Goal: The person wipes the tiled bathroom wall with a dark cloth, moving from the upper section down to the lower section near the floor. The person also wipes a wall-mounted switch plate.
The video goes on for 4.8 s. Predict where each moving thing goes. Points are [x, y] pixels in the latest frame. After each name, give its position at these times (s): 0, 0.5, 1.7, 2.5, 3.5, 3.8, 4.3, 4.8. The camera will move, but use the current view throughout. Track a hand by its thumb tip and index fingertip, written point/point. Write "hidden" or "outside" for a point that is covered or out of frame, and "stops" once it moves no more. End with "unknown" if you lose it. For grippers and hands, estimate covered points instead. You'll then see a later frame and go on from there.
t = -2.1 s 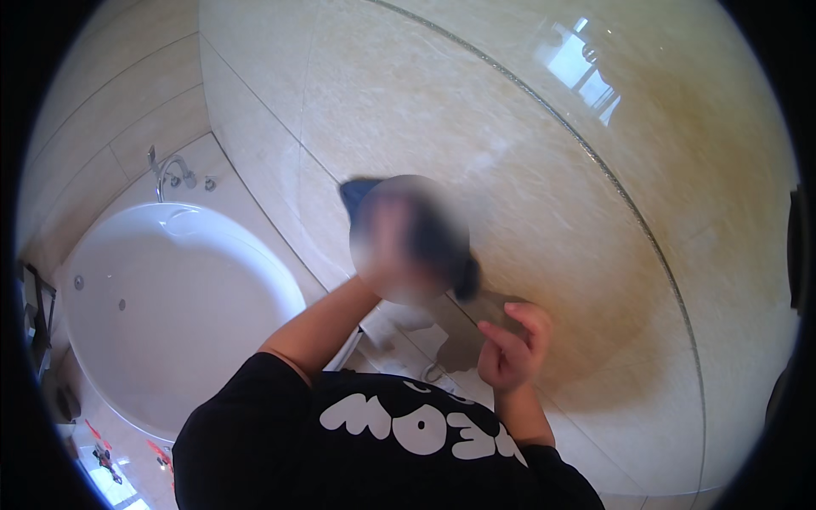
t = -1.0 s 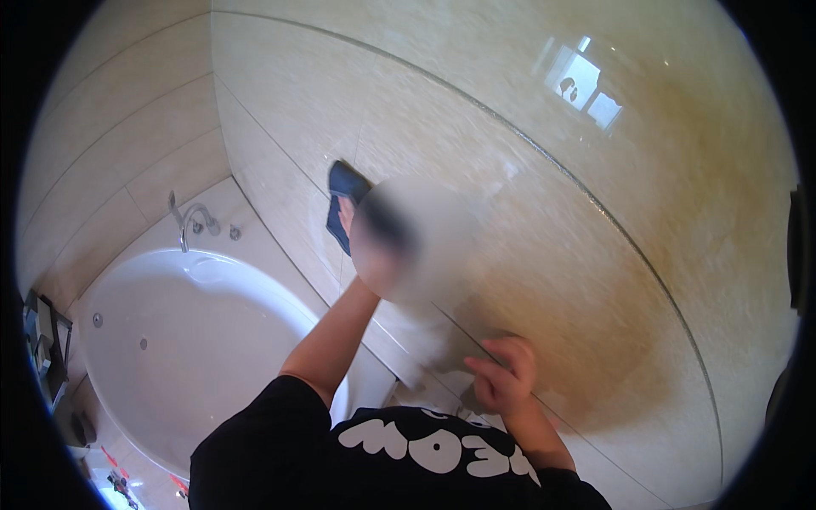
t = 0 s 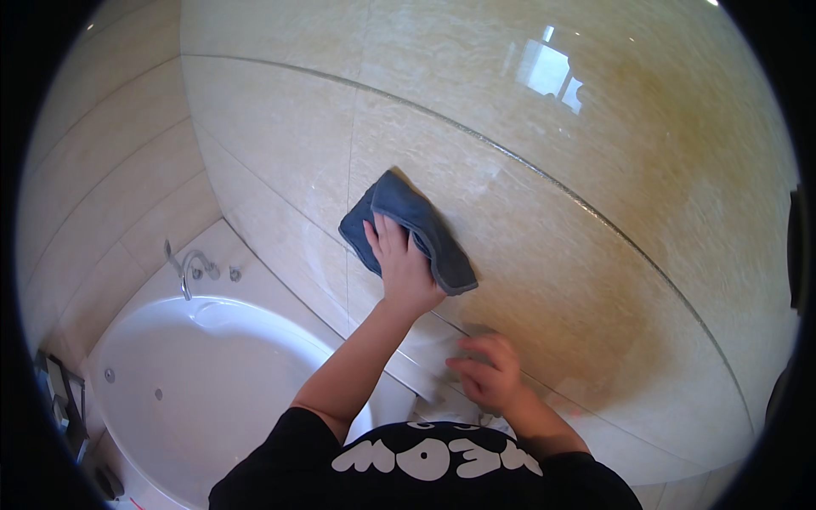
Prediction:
dark blue-gray cloth: [405, 229] [430, 183] [486, 222] [576, 309] [594, 298] [535, 350] [594, 322] [659, 383]
left hand: [454, 254]/[421, 208] [455, 172]/[397, 118] [519, 217]/[465, 155] [545, 323]/[544, 276] [494, 359]/[490, 325] [511, 369]/[510, 350] [531, 386]/[540, 371] [546, 402]/[560, 391]
right hand: [466, 367]/[454, 362] [492, 377]/[481, 370] [525, 390]/[521, 390] [563, 339]/[603, 299] [560, 289]/[605, 248] [502, 361]/[499, 335] [552, 323]/[567, 289] [637, 368]/[663, 351]

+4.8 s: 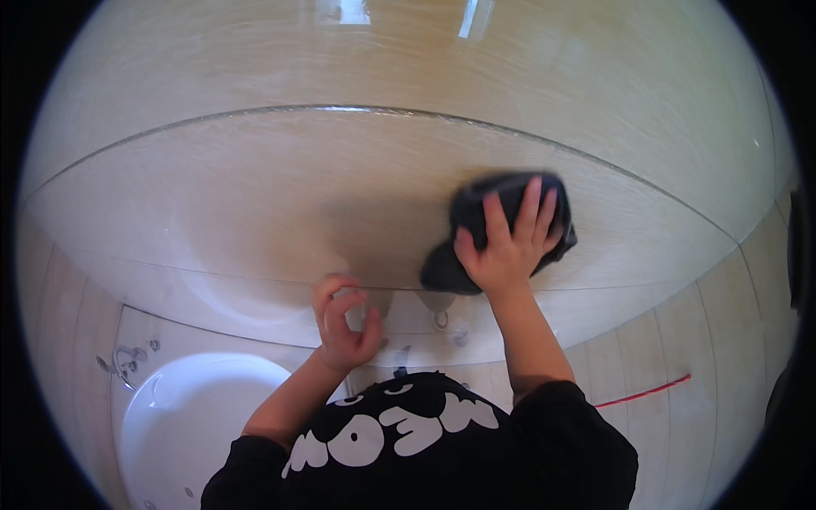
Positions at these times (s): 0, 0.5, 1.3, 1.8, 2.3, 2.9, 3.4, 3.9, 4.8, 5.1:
dark blue-gray cloth: [504, 229] [492, 278] [529, 283] [505, 243] [565, 224] [611, 238] [596, 277] [552, 265] [624, 244] [576, 289]
left hand: [369, 310]/[361, 294] [474, 311]/[477, 297] [495, 312]/[503, 303] [505, 314]/[513, 304] [536, 324]/[550, 296] [530, 318]/[522, 259] [524, 313]/[538, 275] [525, 323]/[532, 320] [558, 304]/[558, 271] [544, 299]/[551, 280]
right hand: [461, 225]/[478, 191] [467, 290]/[461, 272] [502, 286]/[507, 268] [477, 263]/[473, 236] [525, 233]/[544, 198] [576, 236]/[603, 204] [575, 274]/[587, 258] [521, 272]/[528, 250] [598, 245]/[618, 218] [555, 295]/[560, 282]

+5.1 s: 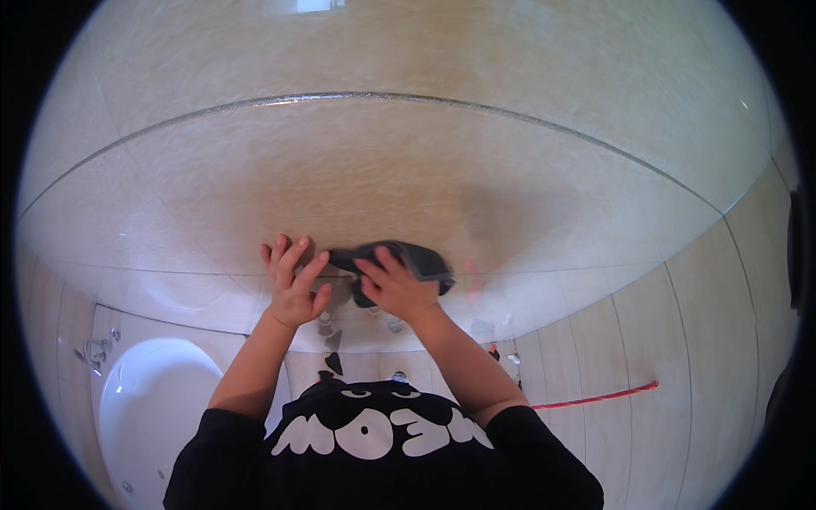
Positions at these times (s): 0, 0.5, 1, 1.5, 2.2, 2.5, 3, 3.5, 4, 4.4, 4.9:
dark blue-gray cloth: [395, 270] [460, 176] [430, 267] [485, 187] [560, 250] [540, 192] [535, 262] [558, 197] [592, 251] [606, 206] [576, 267]
left hand: [325, 281]/[327, 256] [335, 277]/[338, 258] [305, 291]/[317, 292] [308, 276]/[319, 275] [445, 281]/[447, 245] [447, 280]/[437, 245] [459, 295]/[475, 280] [495, 288]/[511, 275] [530, 288]/[546, 255] [524, 287]/[532, 247] [512, 291]/[528, 253]
right hand: [367, 277]/[358, 260] [407, 182]/[456, 127] [397, 268]/[401, 251] [441, 182]/[475, 134] [534, 248]/[550, 225] [494, 194]/[520, 147] [506, 259]/[520, 239] [521, 200]/[538, 158] [570, 250]/[583, 230] [576, 206]/[594, 172] [556, 267]/[565, 254]

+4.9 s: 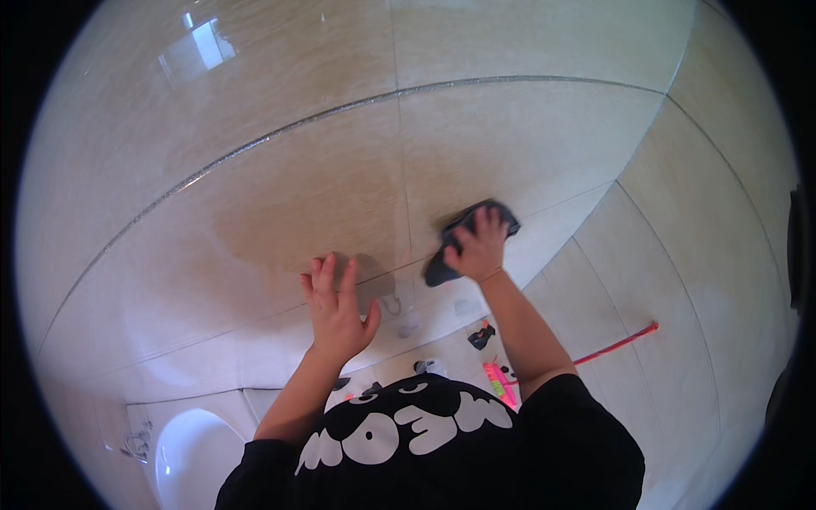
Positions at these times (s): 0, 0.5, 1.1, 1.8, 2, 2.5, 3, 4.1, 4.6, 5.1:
dark blue-gray cloth: [472, 237] [397, 179] [500, 214] [450, 190] [484, 215] [572, 124] [537, 204] [586, 186] [592, 126] [581, 183]
left hand: [371, 301]/[351, 262] [372, 304]/[359, 262] [389, 308]/[396, 281] [442, 261]/[421, 228] [465, 249]/[457, 211] [490, 237]/[476, 194] [519, 223]/[517, 186] [514, 211]/[510, 182] [516, 211]/[513, 181] [511, 239]/[518, 202]
right hand: [447, 246]/[451, 228] [354, 184]/[363, 128] [476, 216]/[489, 189] [417, 208]/[401, 179] [460, 231]/[453, 211] [545, 122]/[566, 84] [514, 215]/[516, 197] [570, 189]/[582, 168] [565, 125]/[582, 89] [568, 178]/[589, 157]

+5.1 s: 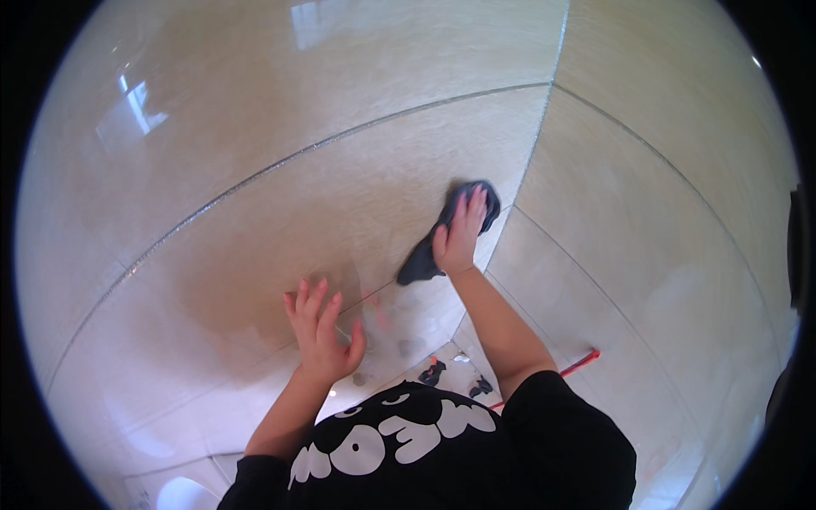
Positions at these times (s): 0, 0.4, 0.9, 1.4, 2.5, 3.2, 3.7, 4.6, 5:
dark blue-gray cloth: [454, 227] [389, 202] [480, 213] [506, 139] [453, 186] [490, 224] [474, 239] [477, 251] [451, 278]
left hand: [352, 324]/[335, 292] [332, 345]/[323, 322] [381, 312]/[385, 287] [382, 284]/[394, 272] [374, 280]/[384, 270] [405, 315]/[416, 310] [396, 327]/[408, 324] [395, 323]/[409, 318] [395, 321]/[408, 315]
right hand: [437, 225]/[460, 193] [353, 203]/[386, 148] [470, 206]/[498, 181] [494, 129]/[528, 100] [425, 204]/[428, 165] [499, 214]/[512, 193] [467, 232]/[494, 216] [470, 247]/[491, 231] [457, 267]/[471, 265]

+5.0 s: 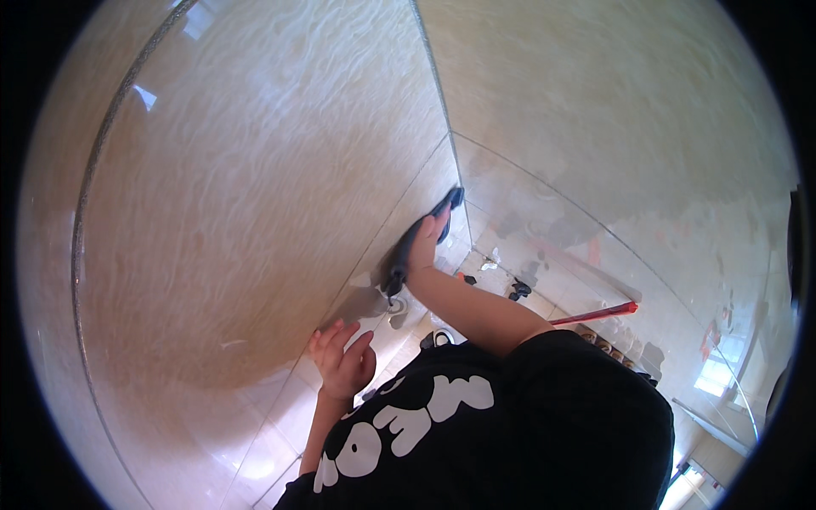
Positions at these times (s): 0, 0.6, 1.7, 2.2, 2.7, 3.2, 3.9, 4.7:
dark blue-gray cloth: [423, 232] [436, 220] [403, 270] [373, 275] [376, 294] [330, 324] [295, 372] [298, 372]
left hand: [361, 344]/[370, 336] [362, 352]/[371, 343] [348, 381]/[344, 365] [351, 375]/[348, 358] [345, 383]/[342, 369] [326, 398]/[325, 397] [303, 421]/[300, 421] [292, 428]/[284, 427]
right hand: [425, 217]/[445, 202] [435, 210]/[456, 187] [414, 255]/[424, 240] [357, 276]/[382, 238] [376, 280]/[401, 259] [309, 350]/[308, 322] [273, 386]/[275, 358] [282, 375]/[290, 351]

